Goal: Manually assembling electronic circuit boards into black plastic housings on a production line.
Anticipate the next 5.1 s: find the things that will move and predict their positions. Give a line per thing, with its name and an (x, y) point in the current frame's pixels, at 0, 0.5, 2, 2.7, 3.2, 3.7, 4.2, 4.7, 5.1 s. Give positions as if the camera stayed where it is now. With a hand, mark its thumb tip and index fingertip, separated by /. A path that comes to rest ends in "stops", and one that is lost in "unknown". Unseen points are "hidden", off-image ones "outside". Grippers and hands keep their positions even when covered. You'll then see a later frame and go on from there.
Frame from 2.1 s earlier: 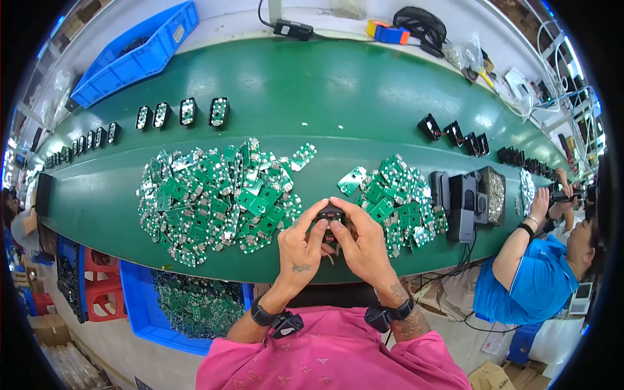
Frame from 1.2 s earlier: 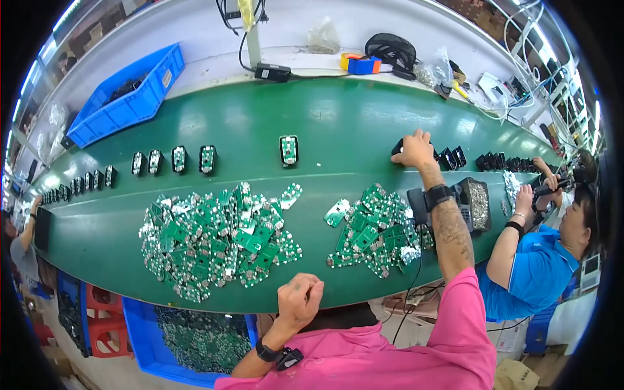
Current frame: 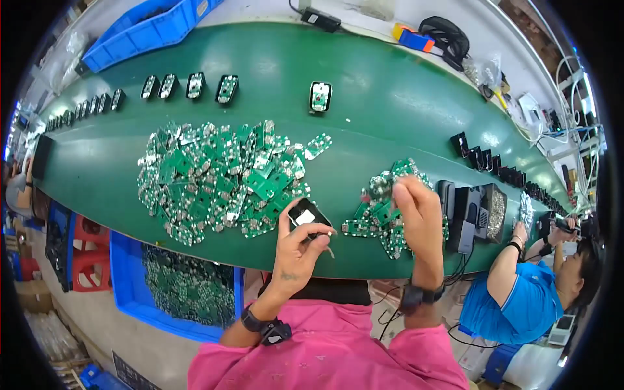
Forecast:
black plastic housing: (308, 218) (324, 227) (349, 225) (352, 228) (351, 240) (340, 242) (338, 243) (337, 248) (349, 237)
green circuit board: (382, 187) (346, 246) (355, 235) (349, 237) (351, 251) (341, 247) (345, 249) (356, 249) (347, 251)
left hand: (326, 238)/(329, 228) (329, 248)/(334, 244) (350, 249)/(343, 206) (350, 248)/(350, 209) (340, 265)/(351, 221) (331, 250)/(347, 218) (341, 263)/(350, 222) (341, 255)/(355, 219) (330, 246)/(342, 214)
right hand: (395, 190)/(391, 191) (357, 235)/(351, 234) (365, 232)/(360, 237) (358, 241)/(352, 243) (356, 261)/(359, 262) (345, 258)/(348, 258) (355, 246)/(359, 246) (361, 250)/(362, 265) (350, 249)/(352, 265)

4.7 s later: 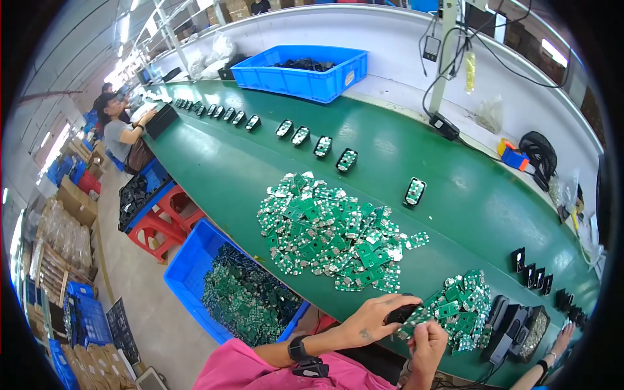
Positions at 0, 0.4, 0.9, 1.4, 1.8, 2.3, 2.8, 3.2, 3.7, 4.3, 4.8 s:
black plastic housing: (402, 315) (420, 308) (412, 305) (412, 303) (420, 299) (441, 208) (427, 203) stops
black plastic housing: (518, 259) (518, 259) (518, 259) (518, 259) (518, 259) (518, 259) (514, 252) (419, 309) (409, 320) (424, 331) (435, 331)
green circuit board: (413, 323) (413, 319) (413, 305) (412, 302) (420, 299) (442, 207) (427, 203) stops
green circuit board: hidden hidden hidden hidden hidden hidden hidden hidden hidden (451, 322) (421, 346)
left hand: (399, 325)/(422, 299) (394, 315)/(413, 292) (394, 313)/(405, 290) (395, 302)/(401, 291) (398, 300)/(403, 288) (384, 310)/(388, 299) (385, 310)/(388, 302) (409, 333)/(420, 294) (410, 331)/(415, 312) (435, 315)/(430, 338) (424, 341)/(438, 326)
right hand: (415, 326)/(410, 339) (408, 322)/(403, 337) (404, 313)/(404, 323) (404, 308)/(411, 290) (406, 304)/(416, 286) (431, 198)/(437, 192) (506, 259)/(519, 243) (411, 325)/(431, 292) (471, 294)/(491, 277) (461, 339)/(452, 300) (424, 366)/(437, 310)

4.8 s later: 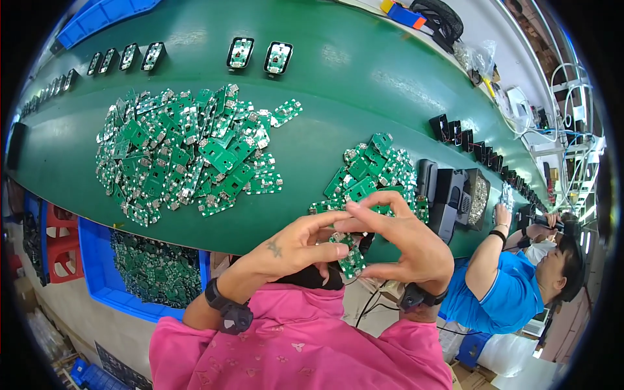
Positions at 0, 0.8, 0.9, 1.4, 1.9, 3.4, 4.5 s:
black plastic housing: (359, 239) (351, 203) (352, 205) (366, 217) (365, 220) (343, 199) (326, 192)
green circuit board: (348, 255) (352, 219) (355, 219) (363, 232) (355, 241) (339, 233) (323, 194)
left hand: (350, 251)/(360, 219) (341, 226)/(334, 182) (342, 225)/(334, 181) (341, 235)/(348, 196) (335, 239)/(351, 205) (307, 221)/(331, 188) (308, 189)/(308, 168)
right hand: (364, 279)/(350, 204) (359, 229)/(360, 225) (363, 230)/(365, 228) (352, 247)/(355, 247) (351, 243)/(355, 245) (334, 220)/(335, 232) (316, 194)/(320, 166)

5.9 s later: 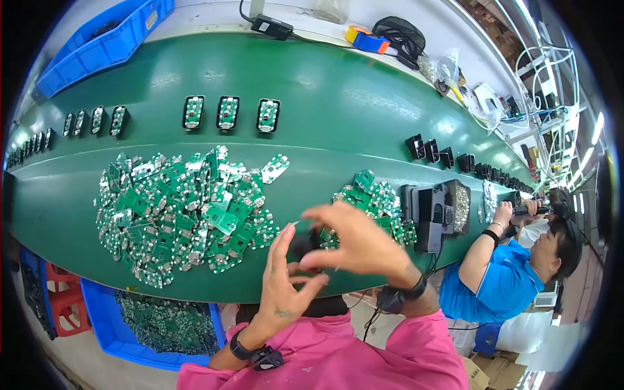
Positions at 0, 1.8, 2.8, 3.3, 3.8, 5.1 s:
black plastic housing: (306, 246) (311, 252) (319, 260) (323, 269) (326, 269) (326, 248)
green circuit board: hidden (327, 277) (325, 266) (328, 280) (329, 280) (338, 264)
left hand: (319, 278)/(291, 230) (317, 270)/(303, 231) (321, 278)/(315, 238) (319, 290)/(326, 248) (315, 293)/(332, 255) (303, 246)/(306, 230)
right hand: (313, 255)/(314, 208) (342, 263)/(336, 274) (330, 271)/(331, 269) (336, 287)/(339, 286) (337, 287)/(341, 286) (334, 264)/(337, 273)

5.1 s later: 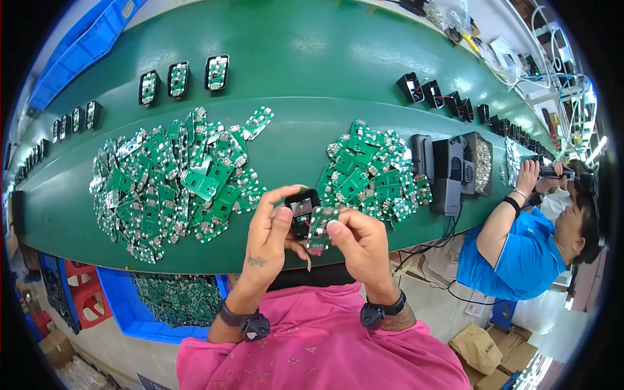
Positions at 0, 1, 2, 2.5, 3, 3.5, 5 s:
black plastic housing: (302, 210) (301, 220) (275, 210) (247, 102) (230, 71) stops
black plastic housing: (410, 89) (410, 89) (410, 89) (410, 89) (410, 89) (327, 152) (299, 208)
green circuit board: (321, 229) (302, 223) (275, 212) (248, 102) (230, 70) stops
left hand: (288, 207)/(295, 189) (298, 226)/(295, 192) (275, 207)/(272, 189) (243, 223)/(235, 205) (260, 226)/(262, 222) (315, 245)/(269, 190) (326, 218)/(323, 211)
right hand: (326, 227)/(331, 238) (317, 220)/(329, 227) (291, 204)/(285, 180) (263, 96)/(261, 82) (351, 68)/(364, 53) (301, 171)/(315, 140) (363, 212)/(367, 199)

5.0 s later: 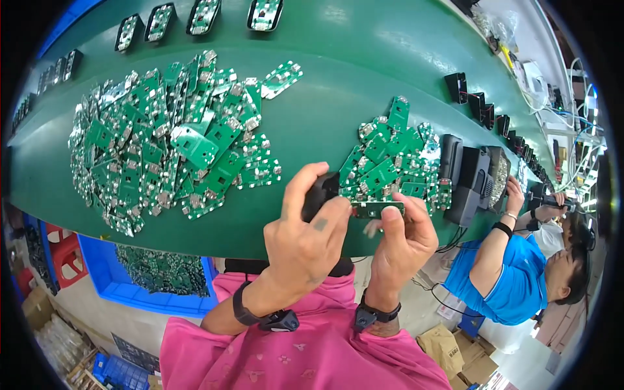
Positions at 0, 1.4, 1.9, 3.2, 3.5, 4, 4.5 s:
black plastic housing: (321, 196) (332, 210) (335, 209) (335, 216) (327, 212) (323, 217) (299, 208)
green circuit board: (376, 208) (331, 215) (330, 214) (344, 232) (334, 228) (316, 221) (297, 213)
left hand: (344, 209)/(343, 201) (331, 223)/(330, 180) (332, 219)/(330, 179) (330, 231)/(350, 211) (327, 233)/(340, 210) (320, 229)/(336, 212) (300, 230)/(288, 184)
right hand: (386, 209)/(393, 195) (347, 220)/(350, 205) (336, 222)/(340, 210) (345, 241)/(348, 242) (337, 237)/(339, 238) (331, 231)/(336, 235) (324, 214)/(316, 216)

